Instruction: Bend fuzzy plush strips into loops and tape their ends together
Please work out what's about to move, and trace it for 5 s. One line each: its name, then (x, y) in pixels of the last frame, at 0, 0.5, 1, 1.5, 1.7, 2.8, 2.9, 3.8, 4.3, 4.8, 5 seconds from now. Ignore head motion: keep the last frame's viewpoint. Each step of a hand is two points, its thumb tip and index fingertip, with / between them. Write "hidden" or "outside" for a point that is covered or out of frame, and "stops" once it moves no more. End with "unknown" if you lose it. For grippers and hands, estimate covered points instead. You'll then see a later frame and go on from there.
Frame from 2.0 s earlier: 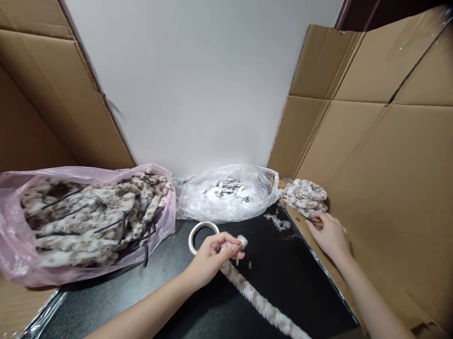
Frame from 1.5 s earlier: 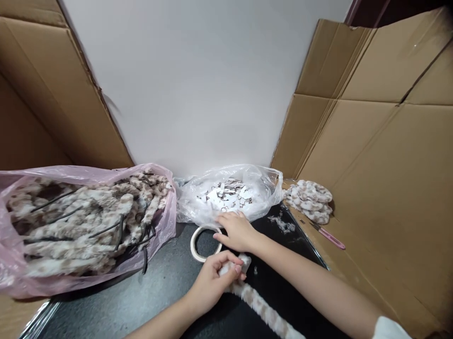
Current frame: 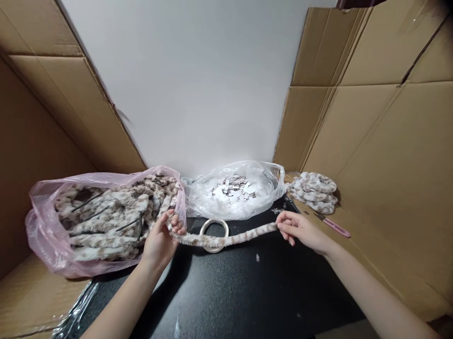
white and brown fuzzy plush strip: (221, 242) (221, 242) (221, 242) (221, 250) (219, 256) (223, 258) (222, 259) (231, 244) (234, 239) (232, 262) (228, 260)
left hand: (171, 213)/(172, 213) (192, 236)/(188, 224) (197, 229)/(199, 224) (226, 235)/(219, 229) (221, 236)/(214, 232) (227, 238)/(225, 242) (227, 239)/(226, 241) (189, 217)/(191, 221) (175, 217)/(171, 223) (222, 235)/(221, 238) (227, 239)/(233, 238)
right hand: (275, 225)/(275, 227) (268, 232)/(267, 230) (269, 229)/(268, 230) (236, 236)/(232, 235) (244, 233)/(235, 231) (236, 248)/(229, 247) (235, 249)/(225, 236) (272, 208)/(266, 199) (279, 200)/(282, 211) (243, 234)/(240, 232) (239, 242)/(242, 243)

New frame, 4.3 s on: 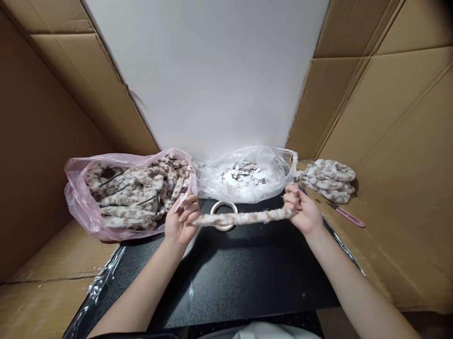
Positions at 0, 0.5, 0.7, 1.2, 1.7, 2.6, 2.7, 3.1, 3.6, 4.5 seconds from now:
white and brown fuzzy plush strip: (242, 218) (239, 239) (236, 237) (238, 238) (236, 242) (236, 244) (236, 244) (232, 245) (242, 229) (231, 228)
left hand: (187, 196)/(184, 200) (231, 214)/(230, 217) (235, 218)/(241, 218) (241, 225)/(244, 222) (243, 228)/(244, 229) (244, 229)/(242, 230) (244, 229)/(240, 230) (241, 228)/(238, 229) (239, 225)/(238, 226) (230, 215)/(227, 215)
right hand: (290, 185)/(292, 196) (251, 215)/(248, 213) (247, 222)/(250, 223) (251, 226)/(256, 223) (247, 226)/(249, 226) (243, 226)/(248, 225) (243, 226)/(248, 225) (241, 228)/(245, 229) (241, 233)/(241, 228) (247, 229)/(243, 227)

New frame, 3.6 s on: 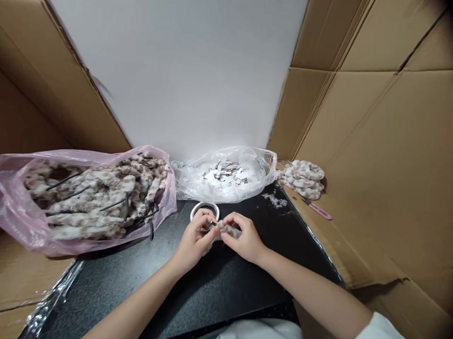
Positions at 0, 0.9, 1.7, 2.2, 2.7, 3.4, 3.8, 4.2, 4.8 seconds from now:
white and brown fuzzy plush strip: (223, 230) (212, 230) (224, 235) (221, 238) (216, 240) (213, 233) (216, 233) (218, 238) (217, 246)
left hand: (220, 226)/(219, 227) (211, 216)/(208, 217) (220, 228)/(219, 228) (225, 236)/(225, 229) (221, 234)/(218, 233) (217, 228)/(215, 233) (219, 231)/(219, 237) (222, 243)/(224, 252) (225, 236)/(226, 245)
right hand: (223, 234)/(222, 229) (228, 230)/(224, 228) (217, 242)/(218, 228) (221, 233)/(220, 235) (225, 224)/(225, 229) (222, 235)/(221, 230) (224, 230)/(222, 233) (225, 231)/(225, 232) (226, 226)/(223, 228)

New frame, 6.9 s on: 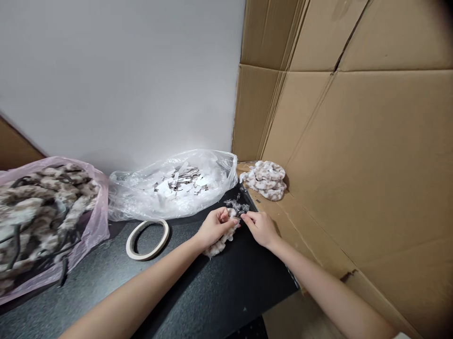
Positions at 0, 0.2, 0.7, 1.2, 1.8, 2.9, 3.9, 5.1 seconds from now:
white and brown fuzzy plush strip: (224, 236) (223, 237) (224, 237) (224, 236) (230, 222) (59, 277) (114, 298) (97, 278)
pink thread snips: (243, 217) (243, 217) (243, 217) (247, 212) (271, 206) (268, 216) stops
left hand: (240, 220)/(222, 220) (240, 221)/(222, 221) (240, 221)/(222, 221) (240, 220)/(222, 221) (245, 208)/(229, 207) (67, 256)/(52, 264) (136, 278)/(139, 281) (80, 263)/(100, 258)
right hand: (242, 213)/(250, 228) (243, 214)/(249, 228) (242, 214)/(249, 229) (248, 209)/(251, 224) (271, 207)/(272, 208) (233, 240)/(240, 216) (136, 282)/(133, 281) (161, 256)/(157, 248)

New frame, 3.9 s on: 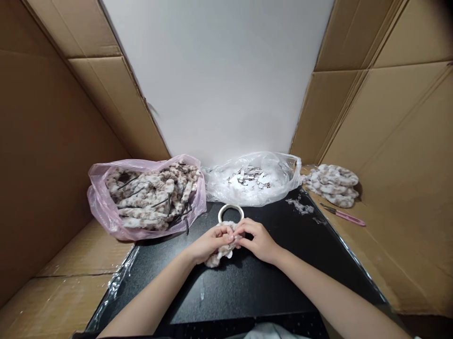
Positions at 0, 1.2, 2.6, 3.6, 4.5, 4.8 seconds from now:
white and brown fuzzy plush strip: (223, 247) (215, 231) (211, 214) (217, 215) stops
roll of white tape: (231, 218) (231, 218) (231, 227) (228, 232) stops
left hand: (236, 237)/(234, 242) (209, 218)/(213, 219) (232, 243)/(231, 242) (236, 246)/(224, 248) (227, 248)/(222, 251) (229, 240)/(222, 246)
right hand: (234, 241)/(232, 240) (240, 230)/(237, 223) (239, 231)/(243, 229) (238, 239)/(243, 238) (241, 237)/(245, 241) (245, 235)/(251, 246)

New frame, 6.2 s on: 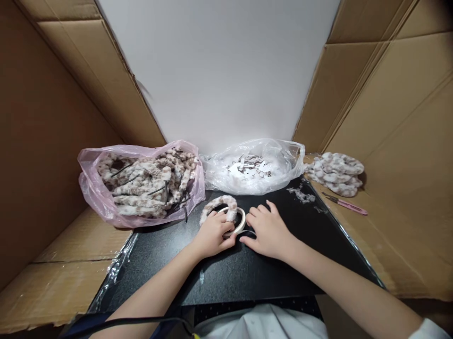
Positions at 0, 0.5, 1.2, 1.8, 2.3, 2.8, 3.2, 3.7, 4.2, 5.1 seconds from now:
white and brown fuzzy plush strip: (219, 205) (227, 209) (212, 206) (233, 203) (241, 215) (235, 211) (240, 212) (241, 218) stops
roll of white tape: (233, 221) (232, 224) (224, 218) (228, 216) stops
piece of white tape: (244, 233) (236, 234) (268, 242) (258, 224) (260, 225) (253, 214) (259, 206) (267, 211) (256, 231) (260, 238)
left hand: (235, 235)/(228, 238) (231, 230)/(217, 239) (229, 231)/(223, 236) (233, 204)/(234, 203) (243, 218)/(248, 215) (250, 227)/(261, 210) (252, 224)/(254, 220) (251, 220)/(249, 226) (250, 219)/(242, 218) (252, 227)/(250, 228)
right hand: (240, 237)/(248, 226) (242, 247)/(240, 251) (263, 231)/(262, 237) (255, 220)/(248, 187) (256, 218)/(254, 194) (248, 225)/(258, 195) (251, 220)/(266, 188) (272, 211)/(270, 188) (250, 224)/(244, 203) (250, 227)/(246, 204)

